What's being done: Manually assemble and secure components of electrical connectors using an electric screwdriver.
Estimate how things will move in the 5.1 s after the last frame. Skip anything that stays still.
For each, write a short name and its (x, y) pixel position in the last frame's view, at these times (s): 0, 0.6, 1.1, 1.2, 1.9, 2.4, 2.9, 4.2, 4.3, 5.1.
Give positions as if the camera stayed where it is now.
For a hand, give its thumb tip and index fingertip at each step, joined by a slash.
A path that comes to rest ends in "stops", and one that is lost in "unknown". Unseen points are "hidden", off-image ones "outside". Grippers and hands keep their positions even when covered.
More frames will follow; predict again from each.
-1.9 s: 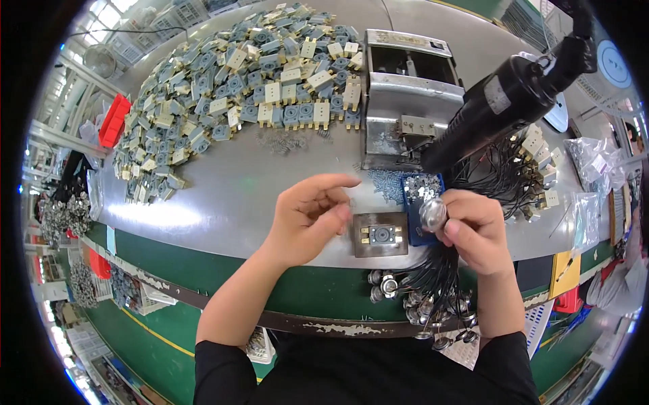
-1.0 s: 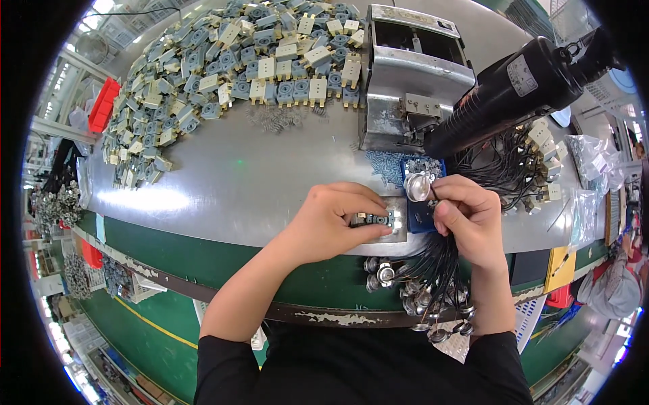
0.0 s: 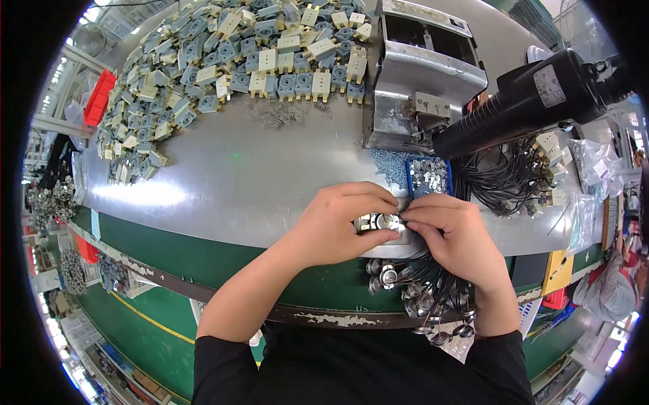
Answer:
black electric screwdriver: (527, 101) (527, 101) (527, 101) (527, 101) (527, 101) (527, 101) (526, 106) (533, 125) (525, 144) (514, 169)
right hand: (414, 224)/(407, 216) (421, 216)/(413, 209) (424, 210)/(414, 199) (419, 209)/(411, 202) (409, 216)/(405, 203) (411, 213)/(416, 199) (579, 141)/(488, 56) (623, 176)/(471, 44) (621, 203)/(468, 53) (593, 244)/(461, 85)

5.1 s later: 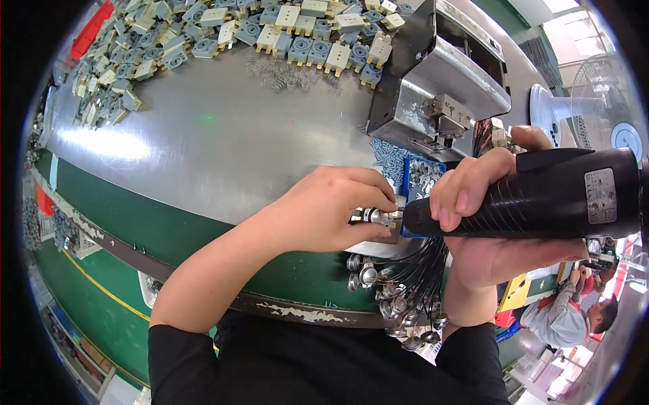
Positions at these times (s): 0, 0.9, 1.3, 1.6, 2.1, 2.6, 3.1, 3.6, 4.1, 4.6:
black electric screwdriver: (537, 194) (522, 225) (567, 131) (557, 115) (554, 109) (557, 123) (555, 116) (544, 108) (532, 175) (530, 176)
right hand: (593, 271)/(506, 104) (566, 317)/(523, 142) (632, 192)/(573, 72) (623, 164)/(557, 61) (618, 160)/(550, 62) (620, 177)/(546, 61) (620, 167)/(551, 65) (623, 166)/(539, 57) (604, 258)/(490, 69) (596, 261)/(482, 74)

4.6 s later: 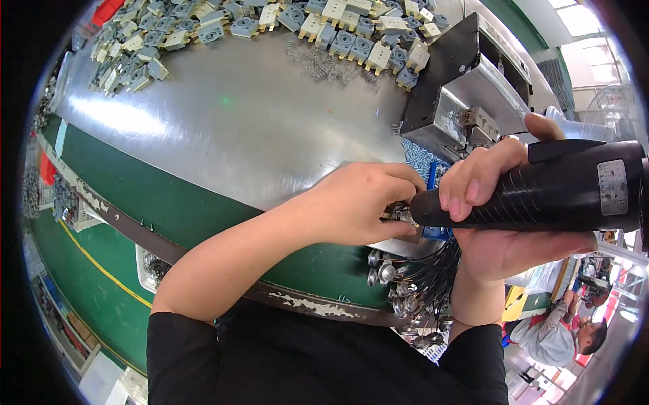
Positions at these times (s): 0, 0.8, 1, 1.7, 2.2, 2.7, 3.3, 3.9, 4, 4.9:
black electric screwdriver: (548, 190) (540, 233) (534, 228) (526, 160) (538, 139) stops
grey and cream connector block: (396, 213) (392, 212) (389, 211) (390, 235) (396, 224) (397, 244) hidden hidden hidden hidden
round metal capsule with black lead: (403, 213) (397, 211) (394, 210) (403, 234) (405, 223) (407, 246) hidden hidden hidden hidden
left hand: (408, 232)/(403, 207) (403, 229)/(405, 207) (401, 229)/(404, 208) (401, 239)/(407, 227) (400, 233)/(404, 218) (404, 257)/(421, 225) (390, 278)/(400, 268) (398, 282)/(406, 277) (404, 285)/(411, 278) (429, 314)/(447, 299)
right hand: (605, 259)/(522, 96) (572, 321)/(539, 126) (571, 330)/(554, 121) (523, 219)/(533, 133) (414, 246)/(422, 212) (427, 244)/(436, 226) (531, 211)/(542, 210) (465, 219)/(470, 230) (470, 219)/(472, 230) (468, 280)/(475, 265)

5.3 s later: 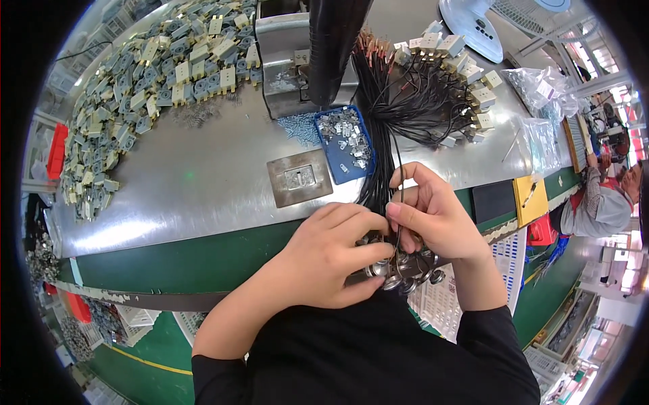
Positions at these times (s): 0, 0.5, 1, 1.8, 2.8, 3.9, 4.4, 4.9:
round metal capsule with black lead: (378, 267) (315, 262) (231, 191) (283, 188) (274, 197) (271, 173) (282, 181) (292, 185)
left hand: (375, 277)/(388, 252) (336, 274)/(320, 241) (246, 191)/(237, 190) (285, 208)/(299, 179) (263, 195)/(282, 188) (271, 172)/(290, 177) (288, 182)/(291, 186) (269, 186)/(270, 173)
right hand: (388, 209)/(390, 187) (363, 206)/(378, 192) (296, 191)/(277, 177) (304, 196)/(309, 179) (314, 194)/(270, 176) (306, 176)/(267, 154) (314, 186)/(282, 166) (334, 190)/(300, 152)

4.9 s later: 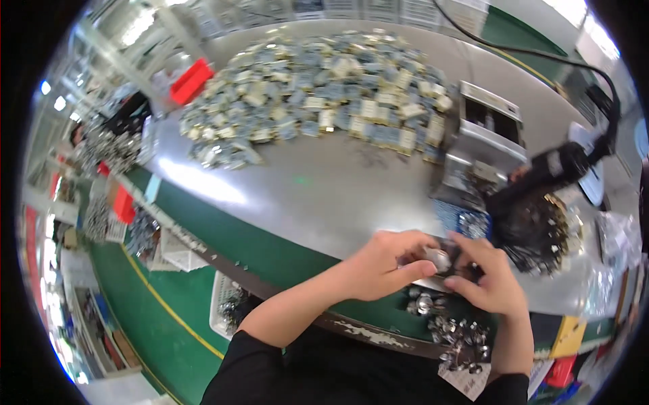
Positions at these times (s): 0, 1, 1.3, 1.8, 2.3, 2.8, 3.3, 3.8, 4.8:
round metal capsule with black lead: (437, 260) (436, 259) (454, 252) (554, 253) (553, 260) (532, 279) (489, 259) (493, 241) (439, 252)
grey and cream connector block: hidden (365, 226) (377, 225) (416, 251) (443, 256) (443, 252) stops
left hand: (426, 254)/(427, 244) (352, 223)/(363, 198) (367, 229)/(381, 199) (423, 262)/(426, 239) (434, 270)/(441, 250) (424, 217)/(425, 193) (426, 202)/(429, 190) (439, 260)/(438, 248) (437, 270)/(447, 242)
right hand: (459, 277)/(453, 239) (476, 265)/(477, 258) (483, 254)/(481, 246) (493, 236)/(498, 224) (493, 241)/(495, 232) (493, 258)/(484, 252) (501, 279)/(490, 275) (515, 252)/(499, 255) (463, 262)/(459, 256)

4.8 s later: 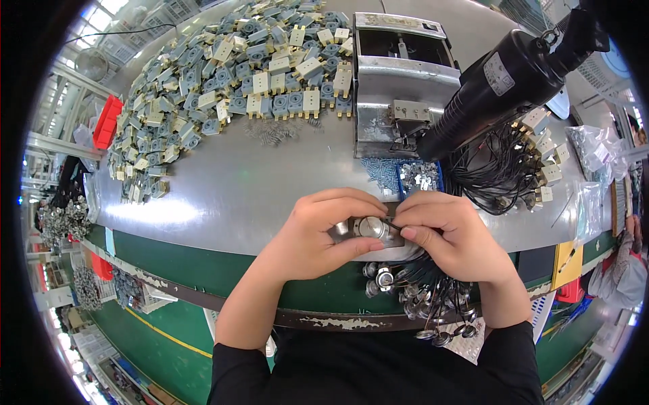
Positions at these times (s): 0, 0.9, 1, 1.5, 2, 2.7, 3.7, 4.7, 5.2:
black electric screwdriver: (492, 89) (492, 89) (492, 89) (492, 89) (492, 89) (492, 89) (492, 89) (500, 55) (488, 75)
right hand: (405, 232)/(398, 226) (407, 227)/(402, 222) (408, 228)/(403, 223) (410, 219)/(405, 212) (414, 203)/(403, 193) (403, 226)/(396, 218) (544, 141)/(538, 72) (574, 71)/(469, 12) (571, 86)/(446, 25)

